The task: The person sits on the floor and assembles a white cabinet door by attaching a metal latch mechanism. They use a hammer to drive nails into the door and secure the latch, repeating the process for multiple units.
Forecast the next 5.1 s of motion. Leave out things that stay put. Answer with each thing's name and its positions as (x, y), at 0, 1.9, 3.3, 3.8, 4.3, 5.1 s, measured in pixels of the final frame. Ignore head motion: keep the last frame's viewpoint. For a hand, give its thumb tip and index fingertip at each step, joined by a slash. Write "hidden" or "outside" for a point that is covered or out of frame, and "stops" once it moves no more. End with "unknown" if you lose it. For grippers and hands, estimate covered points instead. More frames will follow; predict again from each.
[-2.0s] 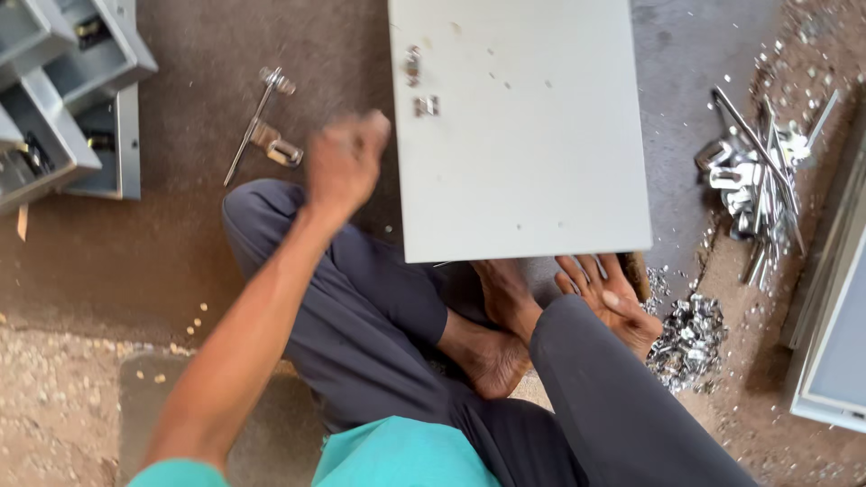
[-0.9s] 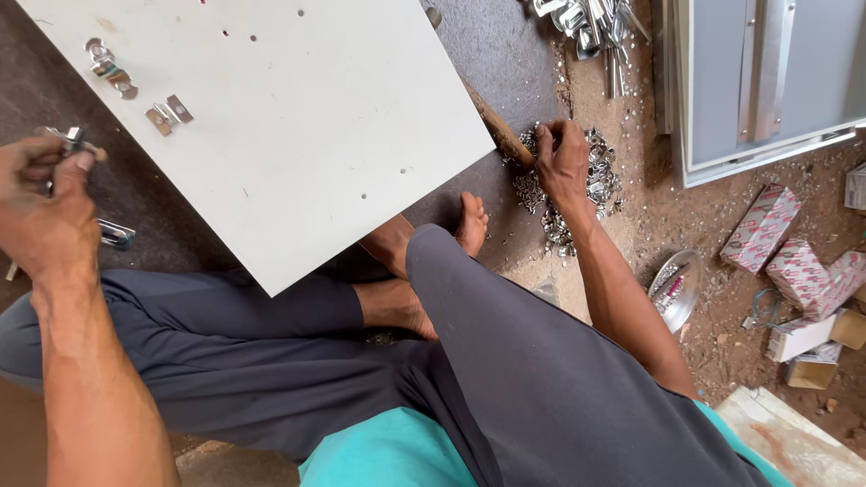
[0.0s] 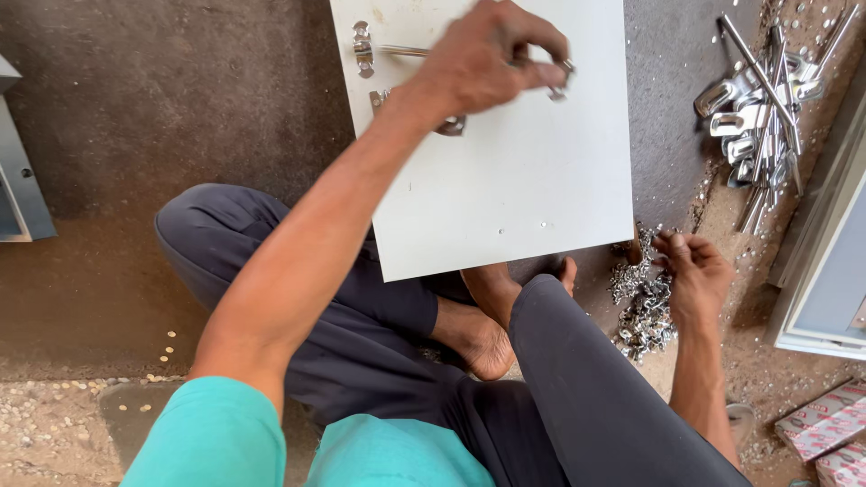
white metal cabinet door: (490, 122) (490, 122) (467, 33) (836, 63) (501, 31) outside
steel latch bolt with hasp: (444, 81) (401, 3) (384, 3) (479, 108) (566, 202) (493, 109)
dark metal block: hidden hidden hidden (418, 247) (455, 208) (493, 167)
left hand: (558, 76)/(558, 68) (442, 12)/(421, 8) (377, 100)/(356, 11) (638, 282)/outside (464, 236)/(482, 212) (382, 1)/outside
right hand: (678, 234)/(674, 233) outside outside outside (602, 111)/(559, 88) (460, 179)/(515, 87)

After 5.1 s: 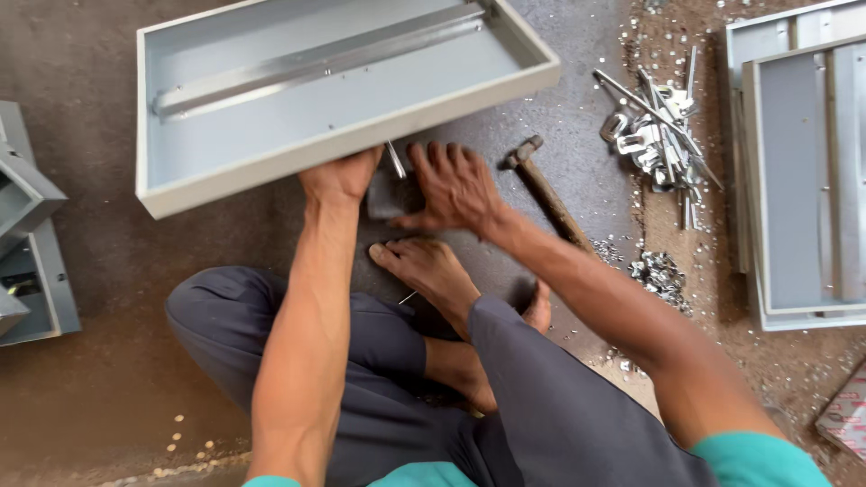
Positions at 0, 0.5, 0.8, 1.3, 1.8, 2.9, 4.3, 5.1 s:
white metal cabinet door: (332, 88) (337, 118) (350, 133) (358, 146) (360, 150) (358, 144) (378, 120) (416, 134)
steel latch bolt with hasp: (396, 160) (409, 221) (420, 245) (426, 246) (424, 247) (429, 258) (422, 209) (445, 215)
wooden-handled hammer: (548, 196) (533, 213) (569, 201) (480, 194) (452, 161) (470, 183) (529, 113) (669, 209)
left hand: (301, 110)/(330, 90) (329, 164)/(347, 151) (351, 185)/(368, 173) (350, 180)/(366, 168) (352, 187)/(368, 176) (357, 190)/(375, 181) (444, 255)/(435, 219) (386, 211)/(437, 149)
right hand: (394, 221)/(417, 143) (492, 182)/(508, 171) (568, 213)/(586, 214) (515, 249)/(510, 259) (483, 225)/(483, 228) (496, 234)/(503, 250) (502, 177)/(527, 158) (564, 233)/(544, 223)

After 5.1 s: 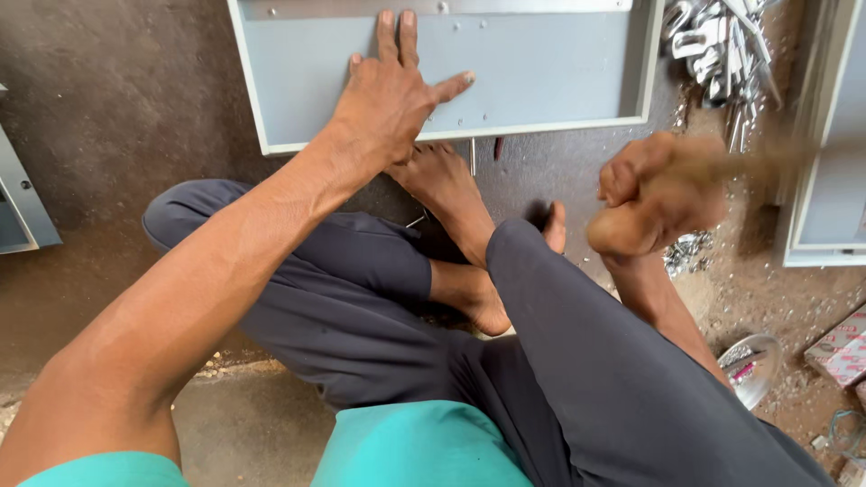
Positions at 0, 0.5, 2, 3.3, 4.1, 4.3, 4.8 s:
white metal cabinet door: (449, 54) outside hidden hidden hidden hidden hidden
white metal cabinet door: (836, 135) (836, 135) outside outside outside outside outside
steel latch bolt with hasp: (474, 156) (476, 134) hidden hidden hidden hidden hidden
wooden-handled hammer: (751, 162) (515, 73) (546, 138) (546, 138) (538, 131) (535, 129) (592, 204)
left hand: (406, 148)/(470, 75) (408, 132)/(470, 54) outside outside (310, 77)/(306, 58) (297, 86)/(300, 89) (535, 133)/(509, 131)
right hand: (626, 186)/(597, 172) (503, 148)/(511, 156) (750, 132)/(783, 118) (363, 94)/(371, 12) (535, 73)/(524, 83) (546, 127)/(552, 116) (653, 255)/(651, 258)

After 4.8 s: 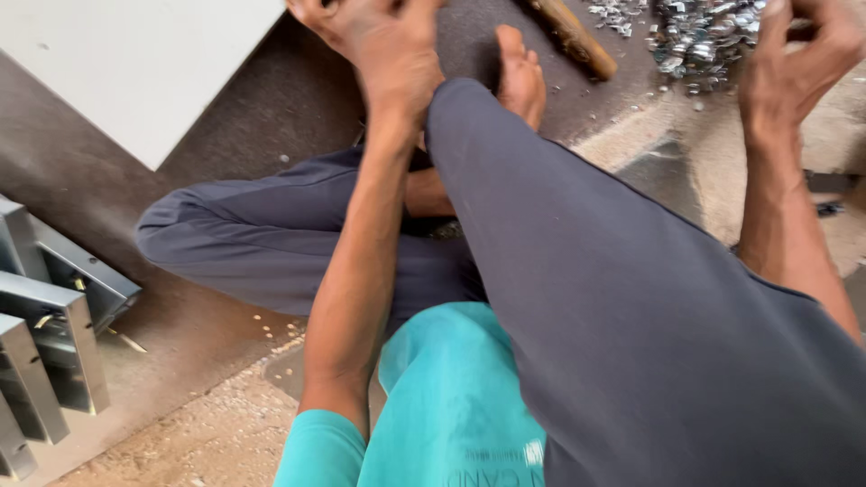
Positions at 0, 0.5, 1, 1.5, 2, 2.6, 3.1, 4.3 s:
wooden-handled hammer: (566, 30) (566, 30) outside outside (567, 36) (180, 12) stops
left hand: outside/(395, 3) (536, 30)/outside outside outside outside outside outside outside
right hand: (766, 20)/(764, 27) outside (531, 44)/(551, 38) (544, 49)/(535, 42) (593, 81)/(598, 67) (634, 10)/outside outside outside

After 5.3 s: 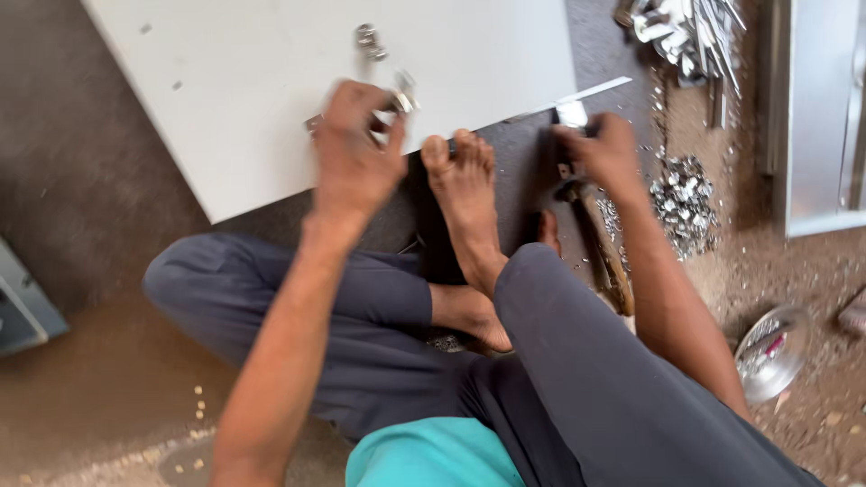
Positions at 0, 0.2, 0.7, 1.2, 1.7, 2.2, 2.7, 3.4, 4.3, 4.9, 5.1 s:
steel latch bolt with hasp: (570, 111) (620, 106) (521, 103) (462, 185) (447, 191) (419, 193) (421, 101) (367, 130) (376, 122) stops
small steel guide bracket: (403, 95) (318, 71) (408, 111) (440, 208) (425, 215) (407, 218) (380, 111) (364, 157) (375, 143) stops
small steel guide bracket: (371, 42) (371, 42) (371, 42) (375, 50) (400, 134) (400, 169) (425, 68) (344, 111) (353, 98) (352, 92) (343, 62)
small steel staple plate: (315, 126) (315, 126) (315, 126) (315, 126) (315, 126) (315, 126) (406, 152) (411, 131) (417, 114) stops
left hand: (400, 113)/(398, 96) (338, 96)/(320, 57) (417, 128)/(415, 96) (376, 37)/(375, 21) (377, 115)/(380, 108) (374, 162)/(368, 145) (389, 170)/(383, 155) (348, 183)/(336, 160) (364, 160)/(358, 145) (354, 89)/(326, 74) (339, 62)/(323, 86)
right hand: (562, 127)/(581, 133) (629, 119)/(627, 126) (517, 141)/(501, 145) (494, 175)/(492, 192) (470, 191)/(455, 192) (453, 190)/(441, 197) (450, 135)/(429, 127) (393, 118)/(388, 105) (408, 139)/(390, 101) stops

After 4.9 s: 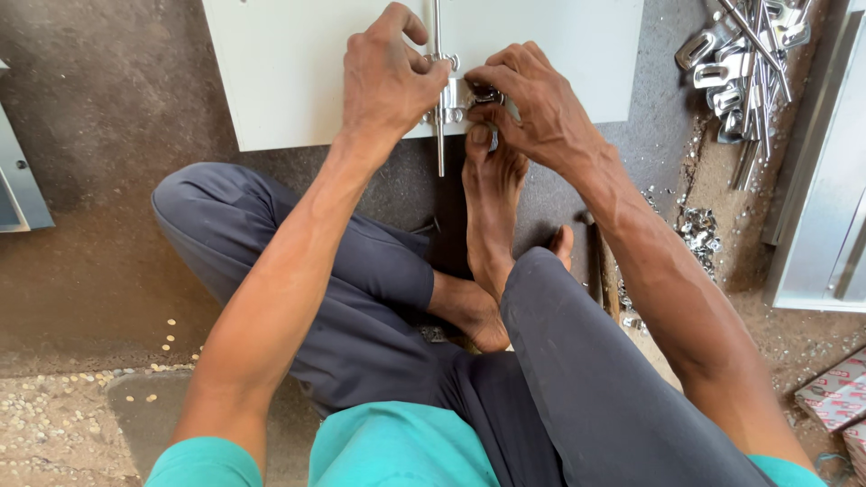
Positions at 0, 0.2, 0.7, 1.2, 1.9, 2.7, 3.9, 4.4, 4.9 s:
red pencil with white end: hidden hidden hidden hidden (557, 125) (482, 116) (477, 18) (452, 17) hidden
small steel guide bracket: (441, 62) (439, 31) (447, 23) (442, 21) (447, 19) (443, 23) (442, 27) (440, 27) (440, 33)
left hand: (442, 61)/(420, 38) (433, 31)/(411, 49) (442, 77)/(406, 26) (446, 105)/(428, 7) (454, 104)/(427, 14) (454, 103)/(426, 24) (448, 106)/(432, 8) (447, 108)/(436, 6) (449, 112)/(429, 2)
right hand: (482, 114)/(470, 77) (480, 118)/(471, 81) (640, 111)/(647, 100) (582, 174)/(569, 148) (545, 136)/(546, 122) (479, 121)/(472, 107) (473, 22)/(463, 17) (447, 23)/(439, 12) (518, 38)/(510, 48)

